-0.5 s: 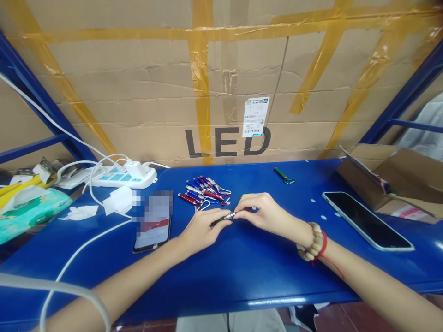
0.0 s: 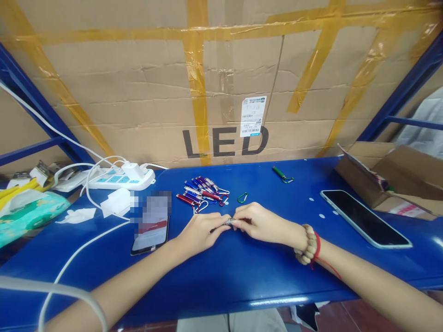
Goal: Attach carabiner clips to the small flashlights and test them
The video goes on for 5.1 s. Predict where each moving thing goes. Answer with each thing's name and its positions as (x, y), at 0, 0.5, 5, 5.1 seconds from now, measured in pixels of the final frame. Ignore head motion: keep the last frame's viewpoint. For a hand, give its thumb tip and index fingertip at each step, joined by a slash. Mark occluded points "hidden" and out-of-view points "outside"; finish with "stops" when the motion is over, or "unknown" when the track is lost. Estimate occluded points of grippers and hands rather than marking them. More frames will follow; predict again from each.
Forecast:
green mini flashlight: (223, 224) (223, 220) (213, 210) (213, 210)
left hand: (229, 226)/(232, 226) (229, 222)/(233, 218) (223, 210)/(223, 207) (222, 209)/(223, 207)
right hand: (231, 221)/(237, 233) (234, 212)/(240, 222) unknown

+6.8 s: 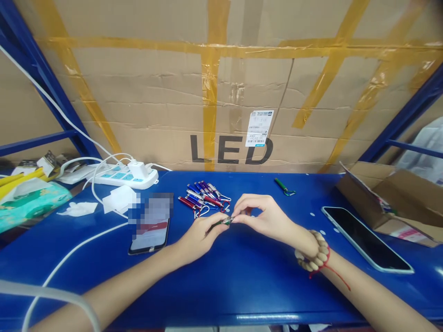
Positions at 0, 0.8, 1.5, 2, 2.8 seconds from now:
left hand: (226, 223)/(232, 228) (229, 232)/(233, 234) (225, 220)/(230, 215) (227, 223)/(225, 227) (227, 220)/(226, 219)
right hand: (231, 219)/(233, 220) (234, 225)/(241, 237) (232, 218)/(235, 224) (238, 223)/(235, 222) (234, 220)/(233, 217)

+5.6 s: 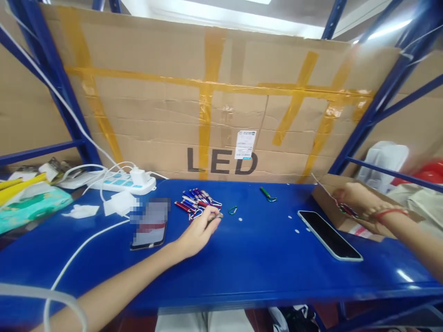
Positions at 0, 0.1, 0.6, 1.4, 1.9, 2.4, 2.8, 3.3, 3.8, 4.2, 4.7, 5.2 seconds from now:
green mini flashlight: (213, 217) (215, 220) (210, 213) (210, 217) (211, 219) (214, 214) (202, 209) (204, 209) (209, 213) (210, 212) (211, 217) (210, 219)
silver flashlight head cap: hidden (323, 175) (213, 199) (218, 213) (218, 216) (223, 225) (225, 287) (215, 263) (220, 210) (218, 209) (219, 215) (219, 215)
left hand: (218, 218)/(218, 219) (219, 220)/(220, 220) (214, 214)/(215, 216) (215, 216)/(219, 221) (216, 220)/(220, 223) (214, 214)/(220, 216) (208, 208)/(208, 212) (211, 209)/(212, 208) (213, 214)/(216, 212) (213, 213)/(218, 211) (215, 218)/(222, 217) (215, 220)/(221, 217)

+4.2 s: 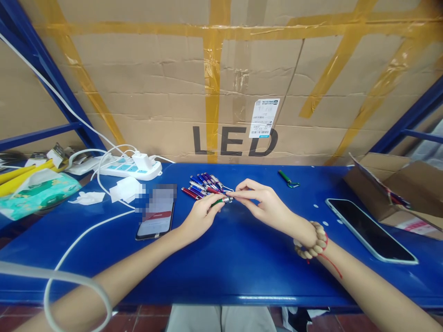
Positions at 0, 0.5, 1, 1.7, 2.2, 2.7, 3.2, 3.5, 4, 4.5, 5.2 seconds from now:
green mini flashlight: (220, 201) (221, 207) (220, 210) (222, 213) (223, 214) (223, 208) (210, 192) (205, 190) (213, 203) (215, 207) (215, 202)
green carabiner clip: (245, 198) (245, 198) (245, 198) (245, 198) (245, 198) (245, 198) (245, 198) (247, 196) (229, 201) (234, 215) (239, 207)
silver flashlight head cap: (230, 198) (231, 205) (230, 205) (232, 210) (231, 212) (232, 206) (213, 187) hidden hidden hidden hidden
left hand: (223, 203)/(229, 200) (226, 208)/(234, 207) (226, 211)/(233, 206) (228, 214)/(235, 212) (226, 217)/(231, 214) (227, 209)/(233, 205) (216, 191)/(215, 198) (216, 188)/(212, 197) (230, 205)/(218, 208) (229, 208)/(218, 211) (232, 201)/(224, 207)
right hand: (237, 198)/(224, 196) (231, 203)/(235, 207) (228, 207)/(233, 209) (233, 207)/(237, 215) (228, 216)/(235, 218) (233, 206)/(231, 206) (245, 201)/(241, 197) (245, 197)/(240, 198) (231, 202)/(222, 193) (231, 220)/(226, 214) (230, 208)/(229, 211)

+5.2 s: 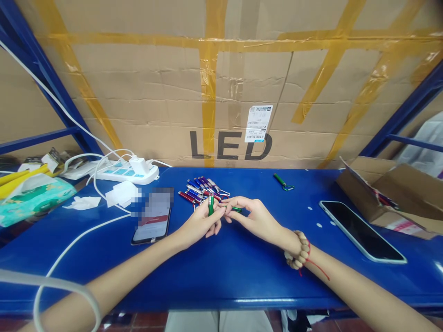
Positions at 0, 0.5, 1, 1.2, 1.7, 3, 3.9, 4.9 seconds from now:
green mini flashlight: (211, 205) (207, 204) (210, 209) (211, 210) (208, 210) (214, 219) (208, 207) (217, 217)
green carabiner clip: (235, 209) (232, 203) (228, 217) (226, 219) (225, 203) (226, 214) stops
silver button battery: hidden hidden hidden hidden hidden hidden (244, 208) (226, 210)
left hand: (228, 204)/(220, 210) (226, 204)/(217, 208) (221, 208)/(211, 213) (223, 210)/(213, 216) (223, 211)/(210, 216) (219, 220)/(217, 217) (219, 202)/(213, 213) (227, 214)/(226, 224)
right hand: (226, 211)/(225, 214) (227, 207)/(220, 201) (225, 221)/(217, 212) (225, 223)/(221, 218) (230, 211)/(228, 215) (223, 225)/(215, 196) (249, 207)/(246, 203) (227, 210)/(225, 208)

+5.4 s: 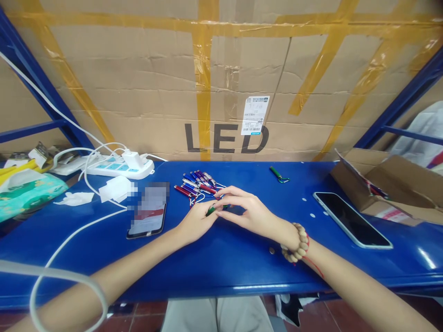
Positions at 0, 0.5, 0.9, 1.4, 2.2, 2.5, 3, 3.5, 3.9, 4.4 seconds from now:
green mini flashlight: (211, 210) (212, 213) (211, 207) (210, 206) (208, 203) (212, 207) (212, 212) (212, 207) (212, 206) (203, 198)
silver button battery: (271, 250) (271, 250) (271, 250) (271, 250) (271, 250) (271, 250) (271, 250) (271, 250) (253, 222) (203, 193)
left hand: (222, 208)/(221, 217) (223, 208)/(221, 218) (207, 202)/(215, 199) (204, 199)/(220, 193) (213, 206)/(215, 213) (218, 210)/(219, 218) (218, 213)/(221, 220) (218, 209)/(221, 215) (217, 210)/(219, 215) (209, 202)/(211, 206)
right hand: (219, 213)/(213, 208) (230, 210)/(225, 204) (232, 206)/(228, 204) (219, 221)/(218, 212) (225, 199)/(221, 196) (222, 205)/(217, 202) (219, 211)/(218, 209) (264, 255)/(259, 244) (253, 225)/(245, 223) (206, 195)/(198, 184)

